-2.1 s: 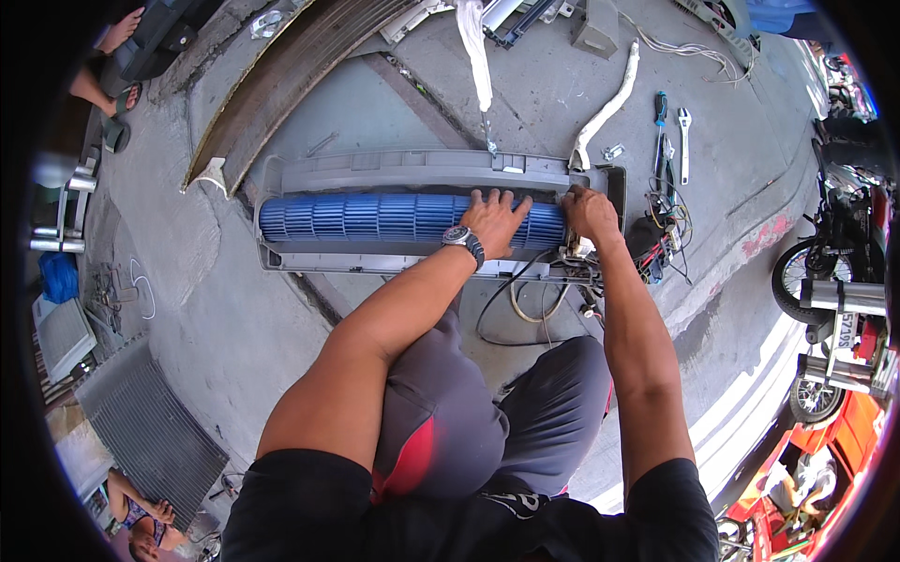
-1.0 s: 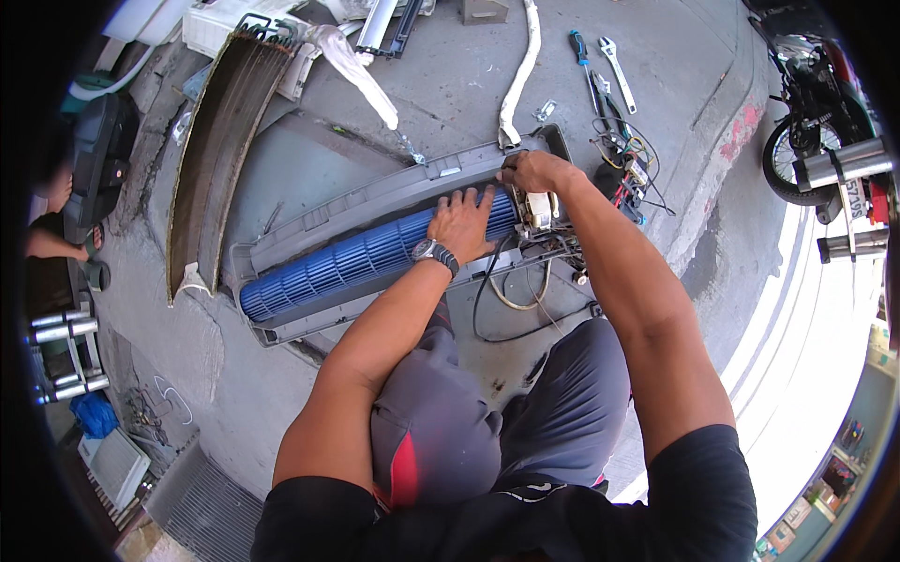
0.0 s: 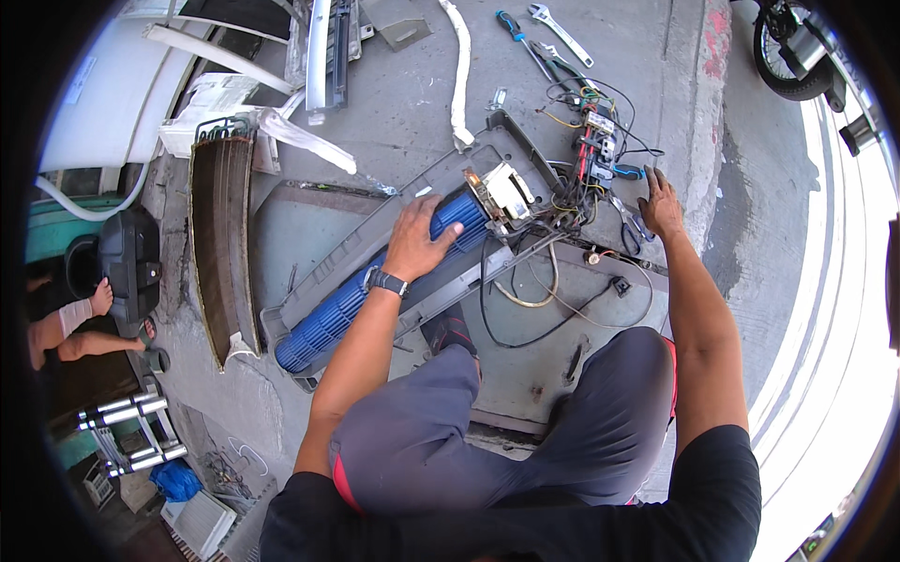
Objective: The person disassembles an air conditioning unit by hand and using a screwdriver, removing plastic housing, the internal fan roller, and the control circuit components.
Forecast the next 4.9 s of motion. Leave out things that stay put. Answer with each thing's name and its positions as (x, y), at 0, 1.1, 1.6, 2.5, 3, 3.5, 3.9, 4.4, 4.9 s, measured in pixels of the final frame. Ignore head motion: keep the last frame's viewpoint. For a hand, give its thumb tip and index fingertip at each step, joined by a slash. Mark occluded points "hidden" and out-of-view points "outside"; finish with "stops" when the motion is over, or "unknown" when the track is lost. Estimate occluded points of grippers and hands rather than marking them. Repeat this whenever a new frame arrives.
blue and black screwdriver: (619, 171) (648, 243) (556, 274) (507, 287) (503, 284) (509, 289) (505, 286) (493, 299) (478, 307)
left hand: (459, 232)/(438, 193) (455, 258)/(431, 208) (432, 231)/(420, 216) (456, 235)/(437, 212) (466, 243)/(436, 197) (470, 258)/(445, 206) (463, 254)/(444, 206) (464, 245)/(451, 205) (465, 232)/(448, 204)
right hand: (642, 201)/(648, 166) (690, 286)/(694, 272) (583, 314)/(595, 294) (576, 322)/(587, 294) (572, 320)/(580, 290) (575, 324)/(583, 295) (574, 318)/(583, 289) (577, 315)/(586, 286) (573, 309)/(577, 277)

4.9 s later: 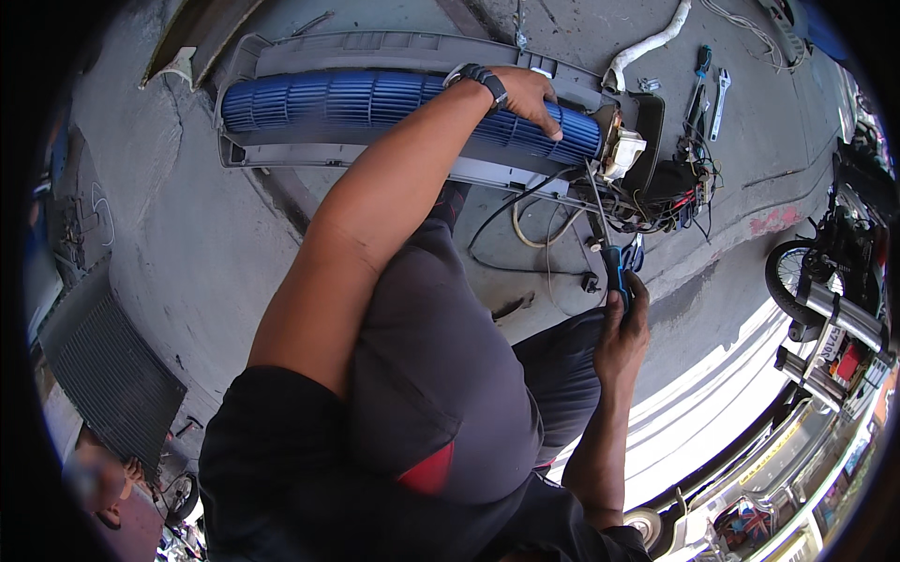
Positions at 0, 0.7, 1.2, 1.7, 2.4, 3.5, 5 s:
blue cylindrical fan roller: (415, 101) (408, 100) (414, 102) (413, 103) (454, 107) (471, 110) (438, 107)
blue and black screwdriver: (609, 243) (608, 243) (611, 245) (610, 248) (604, 268) (595, 267) (594, 14)
left hand: (554, 140)/(546, 101) (566, 115)/(546, 96) (570, 133)/(555, 103) (568, 110)/(547, 106) (587, 121)/(585, 86) (605, 117)/(587, 96) (587, 21)/(599, 10)
right hand: (620, 293)/(632, 272) (627, 293)/(640, 274) (629, 293)/(639, 274) (624, 295)/(636, 276) (592, 313)/(606, 300) (580, 307)/(595, 294) (688, 114)/(681, 123)

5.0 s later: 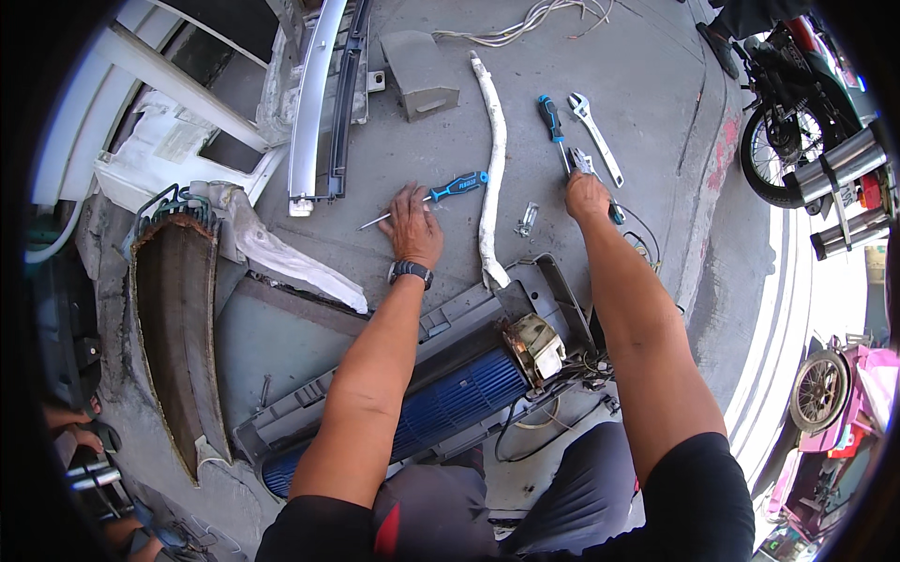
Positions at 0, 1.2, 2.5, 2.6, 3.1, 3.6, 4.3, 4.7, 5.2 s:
blue and black screwdriver: (558, 139) (448, 297) (498, 310) (515, 300) (517, 307) (501, 334) (518, 348) (512, 339) (521, 334)
pliers with gray and teal handles: (593, 183) (576, 164) (658, 318) (674, 356) (628, 398) (664, 416) (660, 418) (654, 430) (611, 430)
left hand: (430, 209)/(428, 187) (482, 337)/(470, 306) (559, 392)/(543, 360) (572, 385)/(548, 355) (582, 380)/(562, 347) (558, 382)/(549, 361) (584, 398)/(575, 380) (576, 388)/(556, 369) (573, 391)/(565, 364)
right hand: (581, 180)/(583, 190) (568, 183)/(584, 148) (681, 333)/(681, 310) (692, 355)/(684, 344) (624, 416)/(632, 387) (660, 437)/(666, 407) (654, 463)/(679, 417) (650, 474)/(677, 430) (623, 479)/(645, 445)

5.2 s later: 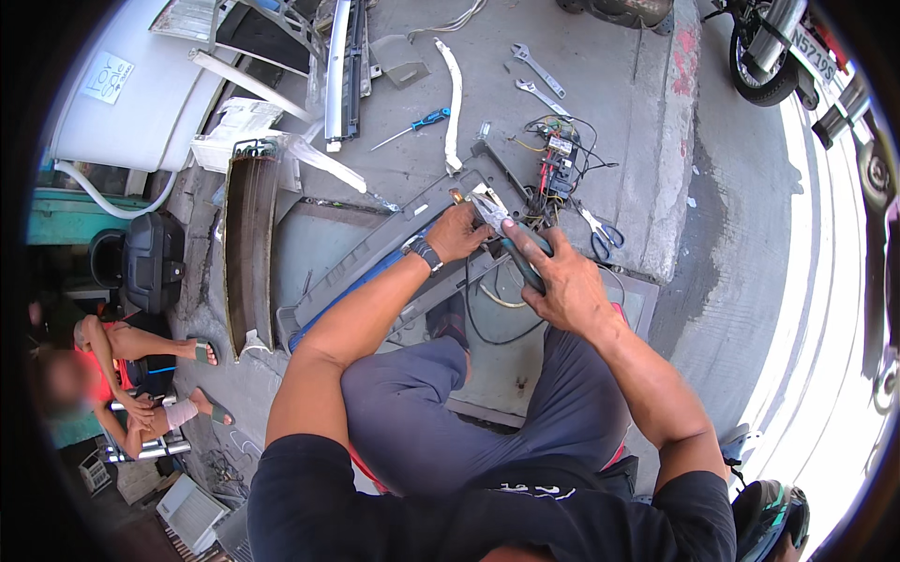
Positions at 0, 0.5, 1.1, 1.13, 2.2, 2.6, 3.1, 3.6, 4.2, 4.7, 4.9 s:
blue and black screwdriver: (478, 208) (487, 209) (477, 207) (480, 205) (433, 185) (462, 201) (494, 203) (475, 194) (483, 189) (394, 149) (428, 195)
pliers with gray and teal handles: (515, 236) (536, 190) (593, 81) (616, 64) (553, 196) (547, 202) (576, 111) (609, 88) (521, 167) (607, 219) (641, 263)
left hand: (501, 227)/(495, 209) (505, 222)/(498, 212) (494, 221)/(486, 214) (494, 220)/(486, 213) (456, 182)/(457, 187) (485, 206)/(475, 206) (515, 216)/(497, 207) (501, 207)/(481, 203) (511, 207)/(486, 209) (423, 154)/(420, 165) (428, 205)/(421, 200)
right hand: (535, 288)/(520, 222) (552, 250)/(549, 171) (562, 169)/(614, 61) (572, 161)/(632, 56) (548, 250)/(574, 194) (545, 256)/(571, 199) (549, 195)/(598, 112) (566, 160)/(620, 91) (536, 201)/(554, 147) (599, 260)/(624, 225) (628, 294)/(653, 274)

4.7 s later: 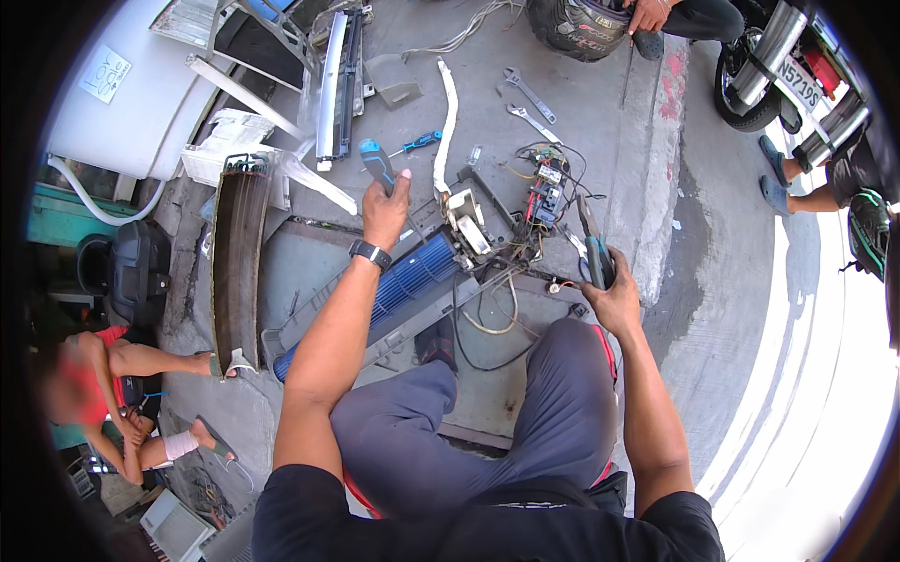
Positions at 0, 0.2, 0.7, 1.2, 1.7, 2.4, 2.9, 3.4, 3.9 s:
blue cylindrical fan roller: (371, 299) (371, 299) (371, 299) (371, 299) (371, 299) (358, 303) (349, 301) (362, 300) (366, 301)
blue and black screwdriver: (382, 171) (415, 218) (446, 191) (374, 176) (458, 193) (408, 159) stops
pliers with gray and teal handles: (593, 243) (626, 284) (618, 244) (589, 227) (571, 247) stops
cream plastic motor cover: (465, 218) (465, 218) (460, 199) (391, 157) (376, 148) stops
left hand: (413, 177)/(409, 188) (415, 228)/(408, 224) (456, 203)/(437, 207) (384, 166)/(383, 176) (449, 201)/(448, 183) (454, 272)/(449, 228) (439, 280)/(424, 226) (443, 282)/(431, 227) (445, 286)/(434, 229)
right hand: (586, 284)/(610, 248) (614, 315)/(638, 295) (609, 268)/(631, 251) (583, 251)/(599, 225) (492, 253)/(503, 235) (479, 248)/(493, 226) (473, 238)/(488, 221) (473, 244)/(488, 227) (589, 263)/(593, 260)

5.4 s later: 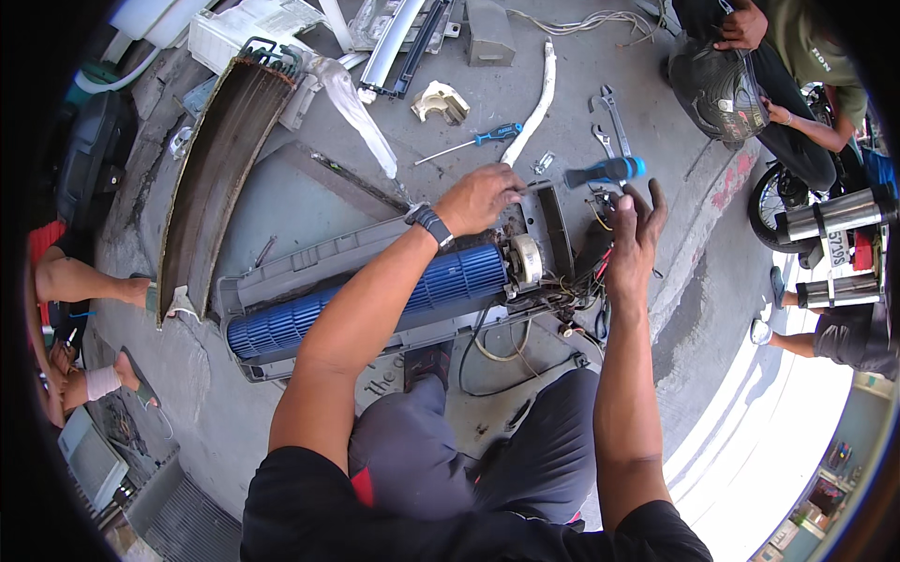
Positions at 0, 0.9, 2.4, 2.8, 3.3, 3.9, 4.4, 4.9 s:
blue cylindrical fan roller: (366, 303) (371, 305) (369, 304) (366, 303) (366, 305) (366, 302) (342, 310) (361, 297)
blue and black screwdriver: (579, 177) (543, 228) (529, 228) (537, 218) (511, 207) (552, 193) (545, 245) (542, 245)
round silver fan motor: (526, 259) (526, 259) (526, 259) (526, 259) (526, 259) (526, 259) (524, 240) (528, 237)
left hand: (519, 198)/(518, 187) (481, 293)/(502, 249) (482, 297)/(496, 247) (479, 295)/(497, 252) (479, 295)/(496, 250) (480, 297)/(501, 250) (487, 293)/(509, 236) (485, 288)/(502, 235)
right hand: (626, 199)/(651, 187) (578, 236)/(535, 222) (558, 195)/(533, 201) (571, 189)/(544, 183) (526, 185)/(519, 176) (527, 202)/(551, 188) (532, 261)/(558, 246) (527, 254)/(553, 242)

